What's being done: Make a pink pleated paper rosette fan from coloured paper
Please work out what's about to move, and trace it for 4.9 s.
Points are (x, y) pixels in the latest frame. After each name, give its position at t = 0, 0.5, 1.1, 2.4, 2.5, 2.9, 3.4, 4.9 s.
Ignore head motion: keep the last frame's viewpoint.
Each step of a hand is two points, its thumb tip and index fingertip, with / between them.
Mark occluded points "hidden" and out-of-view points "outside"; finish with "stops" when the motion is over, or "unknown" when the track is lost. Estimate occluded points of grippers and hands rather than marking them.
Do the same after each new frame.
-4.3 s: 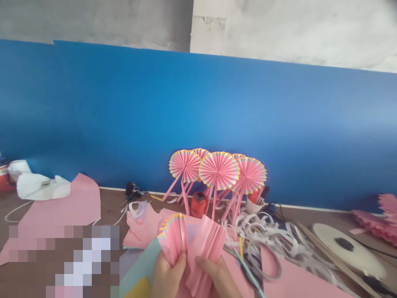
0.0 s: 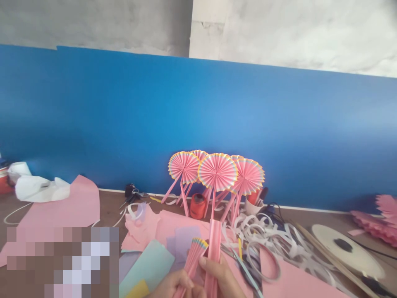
pink pleated paper with striped ends: (189, 269) (197, 255) (213, 240) (184, 271) (186, 273) (197, 272) (199, 268) (197, 275)
pink pleated paper with striped ends: (213, 257) (231, 247) (244, 244) (209, 248) (208, 248) (204, 245) (204, 235) hidden
left hand: (199, 271)/(206, 297) (193, 279)/(199, 248) (197, 281)/(199, 246) (184, 254)/(188, 261) (188, 256)/(192, 261) (193, 252)/(196, 255) (188, 242)/(194, 244) (190, 252)/(197, 254)
right hand: (205, 261)/(197, 252) (217, 236)/(224, 238) (230, 230)/(235, 232) (200, 258)/(200, 256) unknown

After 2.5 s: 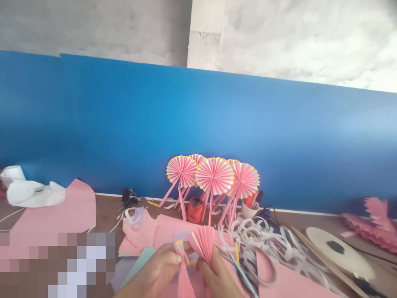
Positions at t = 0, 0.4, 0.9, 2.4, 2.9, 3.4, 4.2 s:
pink pleated paper with striped ends: (184, 276) (195, 276) (197, 272) (195, 280) (195, 279) (193, 275) (190, 266)
pink pleated paper with striped ends: (206, 252) (202, 249) (201, 239) hidden (195, 247) (194, 245) (195, 243)
left hand: (186, 260)/(189, 265) (190, 255)/(194, 259) (186, 245)/(192, 248) (188, 256)/(195, 258) (186, 255)/(188, 261) (181, 247)/(182, 254) (175, 238)/(181, 239)

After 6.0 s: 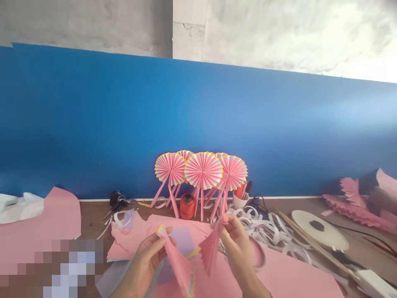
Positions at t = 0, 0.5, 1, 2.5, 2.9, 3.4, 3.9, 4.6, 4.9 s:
pink pleated paper with striped ends: (177, 263) (164, 244) (174, 251) (178, 255) (178, 256) (181, 254) (184, 250) (187, 243) (187, 246)
pink pleated paper with striped ends: (210, 246) (193, 246) (181, 267) (183, 267) (183, 264) (185, 258) (191, 245) (195, 234) (195, 233)
left hand: (166, 236)/(170, 230) (172, 237)/(170, 237) (187, 254)/(177, 259) (191, 266)/(184, 265) (194, 264)/(183, 265) (194, 265)/(190, 262) (185, 252)/(192, 247) (176, 244)/(181, 240) (176, 246)/(182, 245)
right hand: (218, 222)/(219, 225) (205, 247)/(192, 237) (190, 262)/(184, 269) (190, 262)/(186, 270) (191, 260)/(186, 267) (195, 257)/(188, 262) (195, 258)/(190, 256) (202, 241)/(201, 247) (201, 240)/(203, 247)

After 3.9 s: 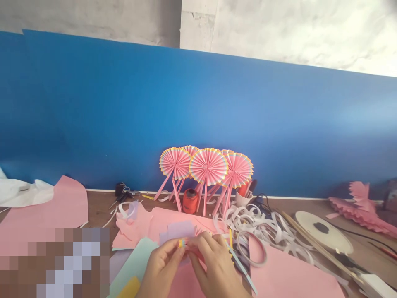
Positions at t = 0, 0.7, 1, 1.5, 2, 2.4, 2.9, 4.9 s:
pink pleated paper with striped ends: (187, 243) (190, 236) (190, 239) (188, 245) (180, 248) (173, 240) (174, 245) (175, 243)
pink pleated paper with striped ends: (194, 238) (198, 228) (198, 228) (195, 233) (186, 241) (180, 238) (178, 245) (177, 243)
left hand: (188, 245)/(195, 240) (180, 236)/(184, 233) (180, 238)/(186, 238) (178, 241)/(183, 241) (187, 252)/(184, 242) (176, 239)/(178, 233) (181, 246)/(182, 230) (171, 228)/(174, 231)
right hand: (198, 250)/(192, 248) (205, 236)/(204, 241) (204, 234)/(206, 241) (203, 238)/(204, 245) (196, 245)/(196, 254) (198, 245)/(196, 247) (196, 246)/(198, 255) (177, 269)/(177, 264)

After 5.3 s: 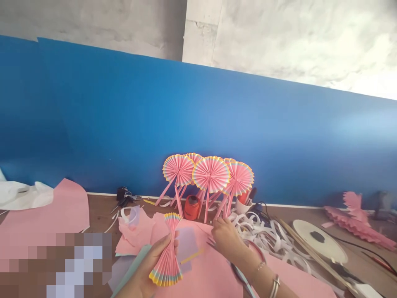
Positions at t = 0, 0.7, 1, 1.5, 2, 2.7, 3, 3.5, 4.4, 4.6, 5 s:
pink pleated paper with striped ends: (169, 252) (172, 251) (178, 256) (176, 256) (152, 242) (154, 249) (158, 251) (163, 241) (169, 243) (174, 229) (190, 259)
pink pleated paper with striped ends: (172, 252) (176, 251) (181, 256) (179, 255) (156, 243) (158, 250) (162, 251) (166, 241) (171, 244) (179, 226) (195, 260)
curled white paper strip: (221, 217) (220, 233) (193, 259) (190, 255) (173, 267) stops
thin red thread: hidden hidden hidden hidden hidden hidden (179, 223) (190, 229) (185, 238) (182, 240) (186, 240)
left hand: (173, 234)/(176, 234) (175, 234)/(178, 236) (180, 240)/(186, 239) (178, 242)/(184, 239) (157, 225)/(160, 226) (160, 228)/(165, 231) (165, 231)/(169, 236) (169, 227)/(171, 224) (175, 236)/(173, 238) (170, 235)/(173, 236) (178, 253)/(189, 254)
right hand: (214, 236)/(214, 241) (211, 213)/(212, 217) (191, 217)/(193, 223) (193, 214)/(196, 221) (220, 202)/(219, 205) (215, 234)/(208, 233) (183, 244)/(176, 218) (199, 222)/(202, 231) (200, 240)/(194, 244) (200, 243)/(191, 250) (193, 236)/(189, 246)

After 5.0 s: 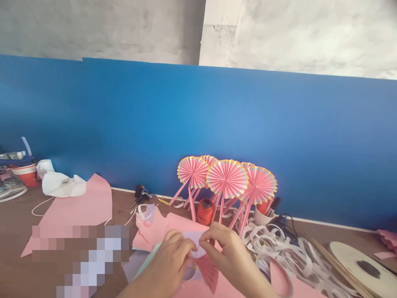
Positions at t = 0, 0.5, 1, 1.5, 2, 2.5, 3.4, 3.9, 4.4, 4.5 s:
pink pleated paper with striped ends: (202, 266) (198, 247) (186, 228) (202, 267) (196, 246) (180, 223) (197, 282) (164, 218) (153, 210) (157, 212)
pink pleated paper with striped ends: (207, 268) (203, 246) (190, 224) (206, 272) (201, 245) (184, 218) (203, 283) (167, 218) (156, 211) (160, 213)
thin red thread: (198, 245) (193, 244) (184, 246) (192, 246) (198, 240) (183, 236) (194, 273) (186, 218) (183, 198) (192, 203)
left hand: (189, 257)/(200, 260) (191, 245)/(184, 244) (177, 231)/(175, 225) (181, 260)/(192, 252) (190, 244)/(181, 228) (175, 227)/(171, 216) (192, 276)/(195, 246) (166, 212)/(162, 205) (156, 202)/(151, 197) (159, 204)/(155, 200)
right hand: (206, 242)/(201, 252) (201, 243)/(202, 250) (196, 257)/(189, 268) (200, 245)/(197, 257) (201, 242)/(205, 247) (197, 247)/(189, 253) (197, 245)/(197, 250) (201, 218)/(198, 223) (212, 189)/(209, 190) (222, 205)/(219, 208)

